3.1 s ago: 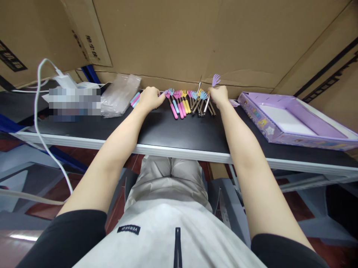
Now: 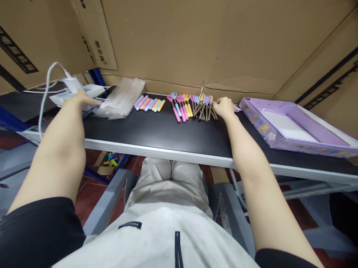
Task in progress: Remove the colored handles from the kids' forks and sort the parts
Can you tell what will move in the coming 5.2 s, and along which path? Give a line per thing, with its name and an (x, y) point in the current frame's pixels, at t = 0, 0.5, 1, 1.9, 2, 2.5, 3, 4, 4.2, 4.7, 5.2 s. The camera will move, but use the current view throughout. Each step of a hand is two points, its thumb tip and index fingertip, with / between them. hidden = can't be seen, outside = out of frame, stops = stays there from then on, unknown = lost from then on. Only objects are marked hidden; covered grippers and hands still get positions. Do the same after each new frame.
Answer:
pink-headed fork with metal shaft: (173, 106) (173, 106) (173, 106) (171, 104) (171, 104) (171, 103) (171, 104) (211, 88) (214, 86) (216, 87) (222, 89)
pink fork handle: (177, 115) (177, 115) (177, 115) (171, 115) (171, 115) (170, 114) (170, 114) (194, 100) (196, 99) (199, 98) (199, 102)
right hand: (213, 102)/(213, 106) (214, 103)/(213, 106) (213, 103)/(213, 106) (205, 104)/(209, 103) (205, 104)/(209, 103) unknown

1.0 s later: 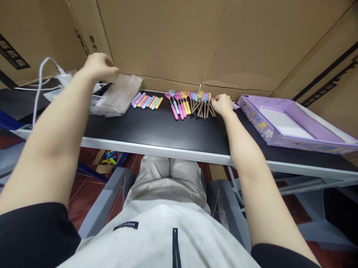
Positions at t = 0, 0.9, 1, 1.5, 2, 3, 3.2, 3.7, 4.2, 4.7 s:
pink-headed fork with metal shaft: (171, 103) (169, 101) (169, 101) (169, 101) (169, 101) (209, 84) (213, 82) (215, 84) (221, 86) (248, 96)
pink fork handle: (175, 112) (169, 112) (169, 112) (168, 112) (168, 112) (193, 97) (194, 95) (198, 95) (198, 99) (184, 94)
left hand: (121, 66)/(116, 69) (169, 110)/(168, 110) (169, 109)/(168, 110) (168, 110)/(167, 110) (169, 110)/(168, 115) (192, 99)/(189, 107) (194, 97)/(190, 105) (196, 98)/(192, 102) (197, 101)/(192, 106) (183, 93)/(179, 99)
right hand: (212, 100)/(211, 103) (204, 101)/(208, 100) (204, 101)/(208, 100) unknown

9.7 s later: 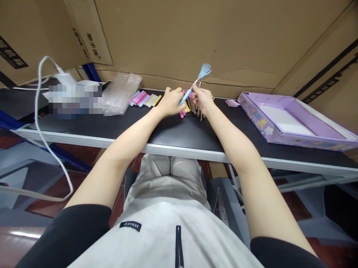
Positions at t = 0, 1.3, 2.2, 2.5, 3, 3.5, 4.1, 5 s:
blue-headed fork with metal shaft: (197, 81) (225, 94) (199, 102) (200, 102) (197, 96) (199, 99) stops
blue fork handle: (185, 97) (164, 91) (146, 93) (145, 95) (145, 98) (144, 101) stops
pink-headed fork with metal shaft: (177, 102) (177, 102) (177, 102) (177, 102) (177, 102) (174, 102) (172, 92) (201, 83)
pink fork handle: (180, 111) (180, 111) (180, 111) (180, 111) (180, 111) (175, 112) (170, 109) (189, 96)
left hand: (182, 104)/(183, 101) (166, 91)/(164, 91) (149, 97)/(143, 93) (151, 95)/(143, 91) (162, 94)/(159, 92) (177, 109)/(173, 107) (173, 103)/(170, 104) (190, 99)/(183, 105)
right hand: (185, 80)/(191, 92) (223, 88)/(221, 93) (201, 97)/(202, 96) (201, 96)/(201, 97) (193, 97)/(191, 99) (185, 105)/(182, 106) (182, 108)/(179, 110) (188, 79)/(196, 90)

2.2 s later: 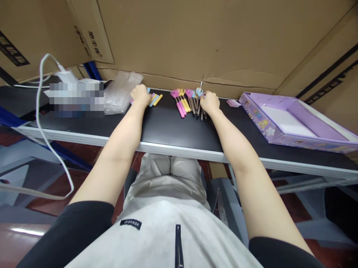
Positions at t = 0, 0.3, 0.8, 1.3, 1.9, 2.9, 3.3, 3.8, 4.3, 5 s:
blue fork handle: (147, 92) (146, 94) (146, 97) (145, 100) stops
pink-headed fork with metal shaft: (177, 101) (177, 101) (177, 101) (175, 101) (174, 92) (203, 82) (205, 83) (206, 87) (205, 85) (248, 87)
pink fork handle: (181, 110) (181, 110) (181, 110) (176, 111) (171, 108) (190, 96) (193, 96) (192, 100) (192, 97) (188, 103)
left hand: (150, 96)/(145, 92) (152, 94)/(144, 91) (163, 94)/(161, 91) (178, 108)/(174, 107) (174, 103)/(171, 104) (191, 99)/(184, 105) (195, 97)/(186, 104) (192, 103)/(186, 109) (193, 100)/(186, 107) (187, 106)/(181, 111)
right hand: (203, 96)/(203, 96) (202, 96)/(202, 97) (194, 97)/(192, 99) (186, 104)/(183, 105) (183, 108)/(180, 110) (189, 79)/(197, 90) (199, 81)/(202, 86) (197, 78)/(201, 89) (192, 81)/(199, 89) (244, 84)/(241, 86)

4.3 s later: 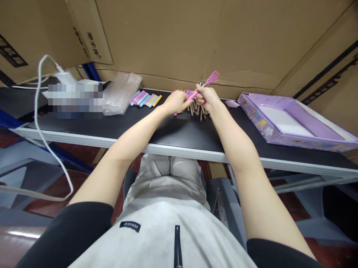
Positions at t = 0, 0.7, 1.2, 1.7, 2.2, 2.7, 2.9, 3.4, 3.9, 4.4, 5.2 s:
pink-headed fork with metal shaft: (204, 85) (246, 87) (212, 96) (196, 97) (190, 101) stops
pink fork handle: (191, 97) (187, 103) (158, 90) (151, 90) (149, 92) (147, 93) (148, 94) (146, 97) stops
pink-headed fork with metal shaft: (176, 100) (176, 100) (176, 100) (176, 100) (176, 100) (176, 100) (176, 100) (176, 100) (172, 99) (198, 85) (203, 88)
pink fork handle: (175, 108) (175, 108) (175, 108) (175, 108) (175, 108) (175, 108) (175, 108) (175, 108) (180, 102) (185, 96) (186, 97)
left hand: (192, 100)/(185, 107) (186, 106)/(180, 111) (160, 93)/(156, 92) (155, 92)/(150, 92) (154, 95)/(147, 94) (150, 94)/(145, 94) (150, 93)/(145, 92) (166, 95)/(162, 91) (170, 107)/(167, 103) (180, 101)/(181, 98) (181, 103)/(184, 98)
right hand: (191, 81)/(198, 89) (242, 84)/(240, 86) (206, 92)/(209, 94) (191, 95)/(193, 94) (191, 97)/(192, 95) (199, 96)/(200, 98) (198, 97)/(198, 99) (192, 98)/(192, 100) (191, 100)/(190, 103) (185, 85)/(194, 94) (187, 84)/(196, 93)

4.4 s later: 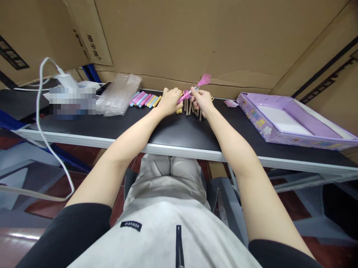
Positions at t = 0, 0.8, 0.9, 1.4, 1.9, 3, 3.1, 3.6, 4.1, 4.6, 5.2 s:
pink-headed fork with metal shaft: (189, 103) (189, 103) (189, 103) (189, 103) (189, 103) (189, 103) (189, 103) (189, 103) (189, 103) (184, 102) (180, 102)
pink-headed fork with metal shaft: (197, 86) (202, 89) (202, 89) (205, 85) (239, 90) (201, 101) (201, 102) (200, 101) hidden hidden hidden
pink fork handle: (184, 97) (185, 98) (185, 98) (188, 95) (160, 87) (147, 95) (148, 95) (147, 98) (147, 101) stops
yellow fork with yellow handle: (177, 102) (177, 102) (177, 102) (177, 102) (177, 102) (177, 102) (177, 102) (177, 102) (174, 100) (173, 99) (172, 96)
left hand: (180, 102)/(180, 99) (180, 104)/(184, 99) (181, 104)/(183, 100) (187, 98)/(186, 101) (159, 90)/(159, 90) (150, 96)/(147, 96) (150, 95)/(146, 95) (162, 97)/(161, 92) (175, 106)/(174, 107) (170, 104)/(173, 105) (171, 102)/(173, 101)
right hand: (184, 86)/(193, 95) (186, 85)/(194, 94) (185, 86)/(194, 94) (188, 81)/(197, 91) (240, 88)/(238, 93) (198, 98)/(205, 97) (200, 98)/(205, 97) (200, 100)/(204, 99) unknown

